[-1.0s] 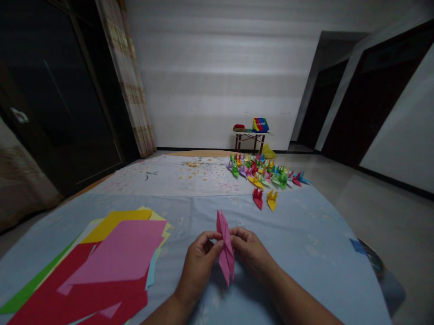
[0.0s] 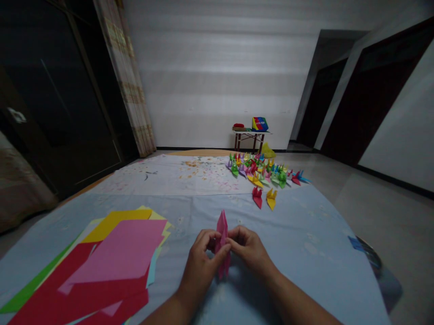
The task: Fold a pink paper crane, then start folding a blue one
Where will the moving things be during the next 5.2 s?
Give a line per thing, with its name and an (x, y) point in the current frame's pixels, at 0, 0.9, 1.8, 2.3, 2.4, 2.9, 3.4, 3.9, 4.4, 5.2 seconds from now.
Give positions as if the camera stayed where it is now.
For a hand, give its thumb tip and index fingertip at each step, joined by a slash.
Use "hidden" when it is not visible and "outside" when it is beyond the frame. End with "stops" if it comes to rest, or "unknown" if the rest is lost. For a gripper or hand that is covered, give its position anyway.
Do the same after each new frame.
pink folded paper crane: (222, 242) (223, 245) (222, 255) (223, 257) (224, 258) (224, 255) (224, 258) (225, 262) (225, 261) (223, 257)
left hand: (228, 245)/(226, 241) (223, 238)/(214, 224) (223, 251)/(223, 253) (224, 257)/(228, 256) (223, 257)/(226, 255) (219, 259)/(227, 249) (220, 261)/(228, 246) (222, 261)/(229, 246) (221, 260)/(229, 246) (218, 255)/(227, 246)
right hand: (224, 240)/(227, 242) (226, 239)/(230, 241) (226, 252)/(227, 236) (226, 255)/(219, 247) (227, 253)/(218, 246) (229, 241)/(225, 232) (226, 238)/(222, 230) (226, 239)/(221, 235) (226, 240)/(221, 235) (228, 243)/(227, 234)

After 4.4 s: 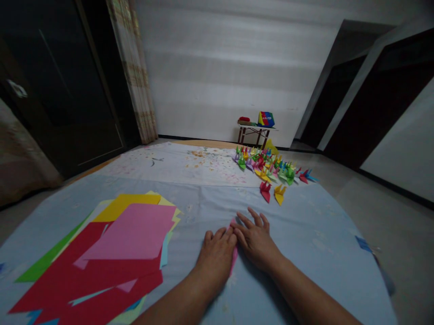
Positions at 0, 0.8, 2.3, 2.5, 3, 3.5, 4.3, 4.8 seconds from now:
left hand: (231, 248)/(238, 236) (229, 243)/(237, 235) (234, 250)/(237, 234) (233, 248)/(240, 234) (227, 246)/(239, 235) (227, 240)/(238, 235) (226, 244)/(239, 235) (225, 244)/(239, 234)
right hand: (237, 230)/(231, 225) (238, 232)/(235, 224) (238, 258)/(233, 240) (240, 259)/(233, 241) (247, 278)/(236, 271) (247, 290)/(234, 276) (247, 287)/(239, 278) (247, 287)/(239, 277)

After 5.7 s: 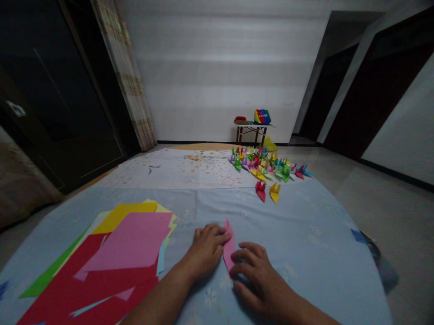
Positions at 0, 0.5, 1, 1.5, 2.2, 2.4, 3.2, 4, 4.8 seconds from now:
pink folded paper crane: (229, 247) (230, 246) (231, 248) (232, 246) (225, 234) (231, 240) (230, 246) stops
left hand: (221, 246)/(234, 236) (220, 246)/(234, 236) (226, 244)/(234, 235) (235, 260)/(233, 241) (246, 283)/(238, 254) (240, 264)/(240, 254) (225, 251)/(232, 242) (230, 242)/(227, 246) (225, 238)/(225, 243)
right hand: (242, 288)/(233, 279) (240, 288)/(233, 277) (241, 290)/(235, 289) (230, 241)/(225, 228) (228, 231)/(224, 219) (236, 222)/(231, 219) (235, 251)/(229, 245) (234, 241)/(236, 244) (232, 236)/(236, 242)

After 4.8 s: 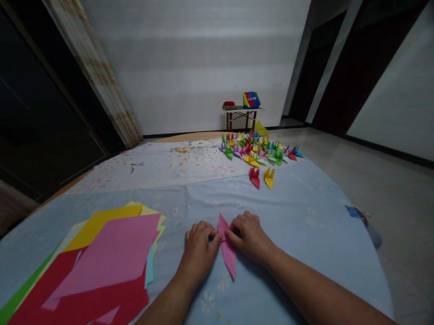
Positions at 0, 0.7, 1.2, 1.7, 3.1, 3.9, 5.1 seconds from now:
left hand: (220, 235)/(220, 240) (221, 235)/(218, 241) (221, 236)/(224, 227) (221, 238)/(224, 227) (223, 237)/(225, 230) stops
right hand: (227, 232)/(232, 237) (228, 232)/(231, 231) (227, 233)/(230, 232) (228, 236)/(230, 232) (226, 234)/(221, 224) (227, 231)/(223, 223) (230, 227)/(225, 216)

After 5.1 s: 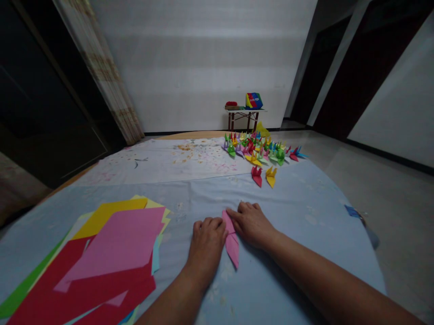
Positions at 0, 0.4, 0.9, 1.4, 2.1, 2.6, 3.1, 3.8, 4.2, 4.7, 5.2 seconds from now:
pink folded paper crane: (231, 237) (230, 237) (230, 245) (233, 246) (232, 246) (232, 248) stops
left hand: (226, 232)/(230, 225) (225, 232)/(225, 219) (224, 226)/(224, 224) (229, 223)/(225, 222) (228, 224)/(224, 223) (227, 222)/(225, 223) (230, 221)/(226, 223) (228, 222)/(228, 224) (232, 224)/(228, 223) (233, 228)/(228, 224) (234, 229)/(225, 226)
right hand: (233, 221)/(228, 211) (234, 216)/(233, 218) (228, 223)/(229, 223) (228, 219)/(231, 222) (228, 220)/(229, 225) (228, 221)/(228, 226) (227, 220)/(229, 226) (227, 221)/(227, 227) (228, 219)/(230, 224) (229, 215)/(232, 225) (228, 215)/(234, 227)

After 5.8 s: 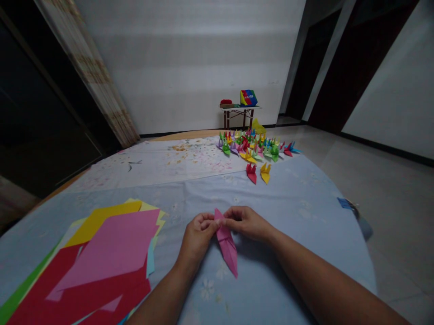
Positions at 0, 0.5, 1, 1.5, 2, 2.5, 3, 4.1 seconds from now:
pink folded paper crane: (226, 242) (227, 210) (220, 223) (221, 235) (220, 232) (217, 222) stops
left hand: (222, 221)/(215, 219) (213, 214)/(210, 213) (214, 215)/(215, 213) (215, 228)/(215, 222) (211, 243)/(221, 236) (217, 229)/(215, 237) (215, 229)/(213, 236) (215, 231)/(215, 219)
right hand: (221, 223)/(223, 226) (228, 213)/(228, 213) (233, 222)/(219, 215) (225, 238)/(217, 238) (226, 236)/(222, 236) (221, 229)/(225, 229) (219, 226)/(225, 227) (222, 228)/(220, 220)

